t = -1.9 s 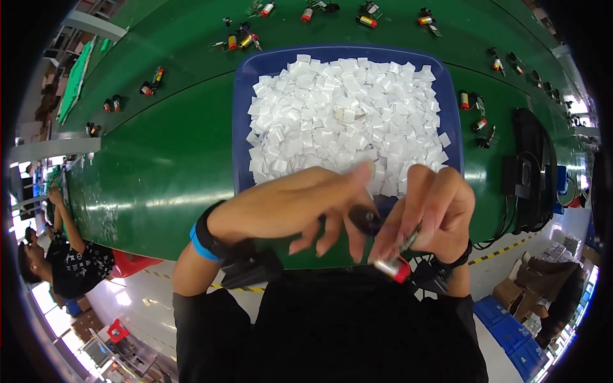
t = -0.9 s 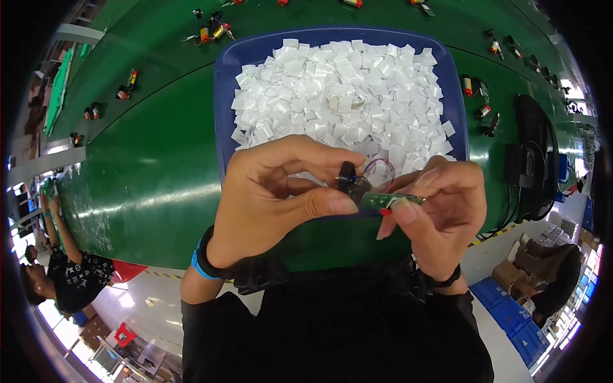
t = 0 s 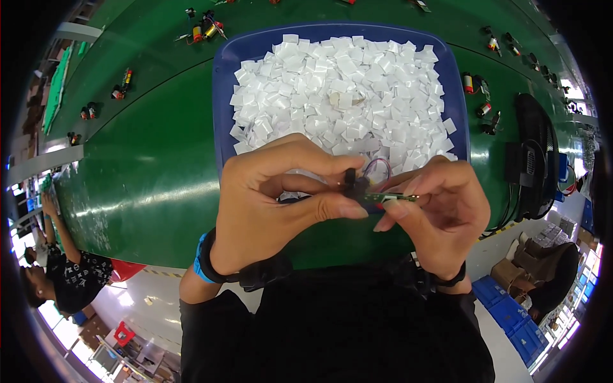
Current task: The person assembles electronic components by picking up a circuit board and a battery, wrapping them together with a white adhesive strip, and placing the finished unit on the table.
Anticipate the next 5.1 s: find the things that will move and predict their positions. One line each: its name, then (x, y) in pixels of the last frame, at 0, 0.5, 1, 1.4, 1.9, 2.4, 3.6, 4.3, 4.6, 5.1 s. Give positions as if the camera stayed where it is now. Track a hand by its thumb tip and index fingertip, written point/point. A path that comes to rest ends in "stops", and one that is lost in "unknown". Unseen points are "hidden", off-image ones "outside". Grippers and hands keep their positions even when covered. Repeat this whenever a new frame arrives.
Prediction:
battery and circuit board assembly: (372, 191) (366, 188) (364, 189) (357, 182) (361, 174) (360, 168) (360, 160) (361, 188) (365, 172) (365, 192)
left hand: (348, 210)/(355, 163) (344, 207)/(352, 159) (347, 206)/(355, 167) (353, 207)/(358, 162) (340, 195)/(336, 164) (350, 205)/(344, 166) (354, 176)/(345, 142) (333, 172)/(351, 148) (343, 176)/(360, 143) (345, 188)/(358, 177)
right hand: (388, 209)/(409, 181) (373, 207)/(379, 184) (372, 208)/(374, 190) (373, 203)/(375, 179) (378, 201)/(376, 177) (376, 182)/(380, 163) (380, 169)/(382, 134) (369, 201)/(372, 178) (388, 195)/(394, 172) (387, 204)/(388, 192)

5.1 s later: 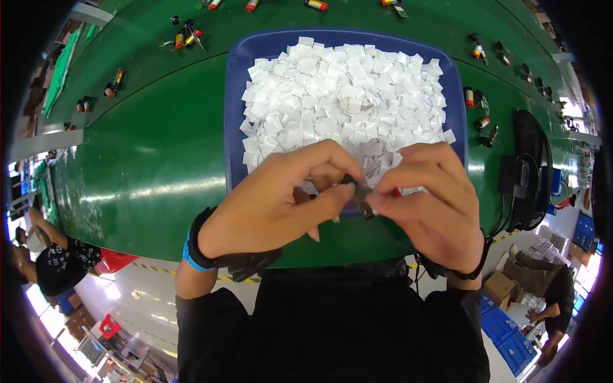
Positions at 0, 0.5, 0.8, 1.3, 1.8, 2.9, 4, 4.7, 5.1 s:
battery and circuit board assembly: (364, 196) (348, 192) (356, 185) (346, 168) (343, 168) (369, 169) (360, 192) (374, 207) (354, 202)
left hand: (345, 192)/(358, 181) (346, 175)/(356, 175) (347, 167)/(363, 159) (347, 177)/(363, 152) (349, 189)/(361, 157) (350, 185)/(349, 141) (350, 211)/(361, 179) (360, 218)/(371, 191) (352, 216)/(358, 188)
right hand: (385, 209)/(388, 197) (375, 207)/(377, 201) (378, 199)/(385, 191) (380, 184)/(377, 174) (383, 181)/(389, 170) (365, 204)/(382, 169) (374, 210)/(376, 186) (367, 219)/(363, 181) (365, 225)/(354, 185)

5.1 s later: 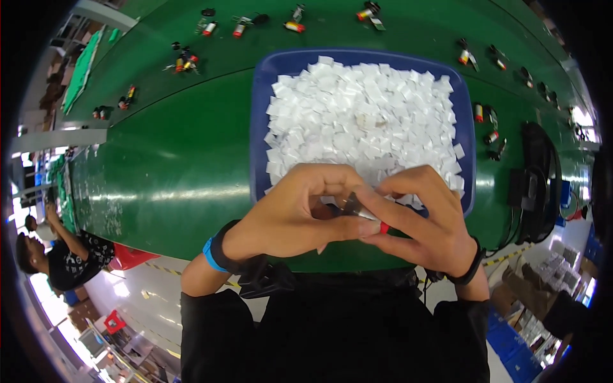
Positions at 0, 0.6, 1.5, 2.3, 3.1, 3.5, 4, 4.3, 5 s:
battery and circuit board assembly: (364, 213) outside stops
battery and circuit board assembly: (295, 21) (295, 21) (295, 21) (295, 21) (295, 21) (282, 18) (401, 196) (405, 212) (397, 253)
battery and circuit board assembly: (245, 25) (245, 25) (245, 25) (217, 71) (217, 151) stops
bunch of battery and circuit board assemblies: (184, 60) (184, 60) (183, 97) (194, 133) stops
left hand: (364, 226)/(371, 201) (207, 0)/outside (199, 73)/(198, 68) (199, 57)/(199, 60) (232, 71)/(220, 73) (276, 20)/(262, 30) (363, 200)/(358, 203) (367, 230)/(366, 215) (378, 246)/(381, 215)
right hand: (376, 235)/(367, 198) (401, 224)/(407, 190) (412, 225)/(415, 203) (410, 235)/(415, 217) (400, 239)/(406, 216) (401, 251)/(407, 232) (402, 218)/(420, 183) (393, 241)/(407, 219) (390, 276)/(395, 256)

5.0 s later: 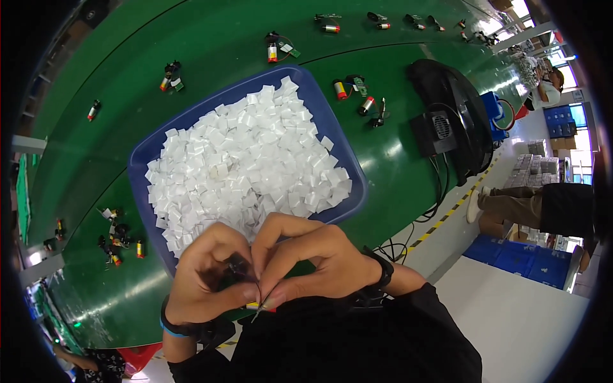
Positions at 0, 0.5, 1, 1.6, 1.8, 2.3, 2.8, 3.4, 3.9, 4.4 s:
battery and circuit board assembly: (253, 292) (262, 269) (263, 250) (262, 244) (262, 244) (260, 247) (259, 244) (260, 250) (269, 237) (252, 235)
left hand: (253, 285)/(242, 258) (244, 281)/(252, 265) (239, 257)/(252, 234) (245, 254)/(253, 228) (250, 257)/(252, 228) (253, 261)/(250, 232) (252, 255)/(253, 227) (255, 266)/(257, 240) (260, 271)/(251, 246) (260, 258)/(246, 240)
right hand: (274, 308)/(264, 291) (290, 269)/(287, 256) (293, 257)/(301, 247) (282, 253)/(288, 245) (282, 254)/(288, 244) (280, 255)/(279, 240) (279, 257)/(279, 242) (283, 259)/(281, 248) (290, 259)/(285, 245) (283, 243)/(282, 230)

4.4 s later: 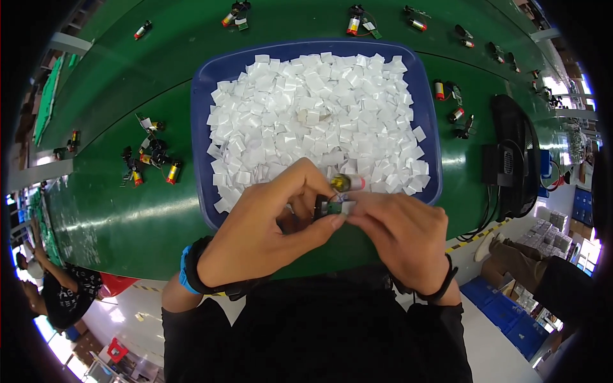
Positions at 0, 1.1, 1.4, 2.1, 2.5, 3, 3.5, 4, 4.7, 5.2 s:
battery and circuit board assembly: (338, 196) (320, 213) (314, 200) (324, 195) (343, 195) (353, 204) hidden hidden (165, 61) (165, 61)
battery and circuit board assembly: (236, 15) (236, 15) (236, 15) (236, 15) (236, 15) (236, 15) (236, 15) (248, 26) (363, 235) (360, 256)
left hand: (333, 224)/(326, 199) (312, 195)/(332, 177) (321, 219)/(338, 187) (335, 209)/(340, 172) (328, 208)/(338, 170) (329, 221)/(340, 188) (179, 43)/(171, 39) (238, 29)/(239, 25) (328, 191)/(338, 184) (317, 243)/(345, 216)
right hand: (361, 215)/(369, 201) (344, 223)/(350, 216) (356, 214)/(350, 204) (355, 207)/(357, 189) (347, 223)/(362, 201) (342, 223)/(346, 209) (340, 246)/(336, 219) (363, 233)/(363, 203) (360, 278)/(371, 250) (403, 267)/(406, 246)

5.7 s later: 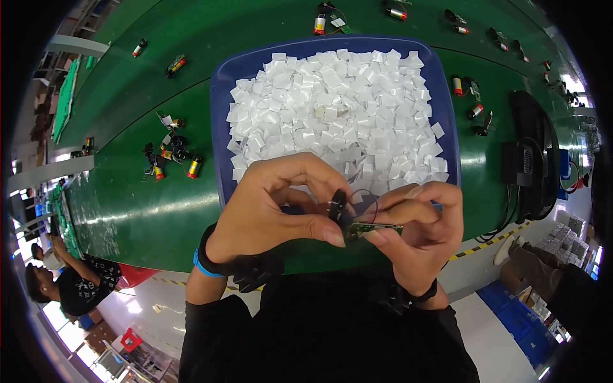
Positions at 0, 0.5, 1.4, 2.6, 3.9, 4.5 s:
battery and circuit board assembly: (360, 222) (361, 218) (359, 219) (346, 205) (372, 208) (367, 196)
left hand: (341, 235)/(343, 195) (343, 236)/(342, 198) (334, 234)/(339, 204) (329, 210)/(331, 190) (350, 234)/(351, 208) (347, 220)/(354, 199)
right hand: (365, 232)/(410, 197) (364, 228)/(409, 190) (368, 234)/(397, 204) (356, 221)/(359, 205) (379, 230)/(380, 208) (388, 218)/(388, 205)

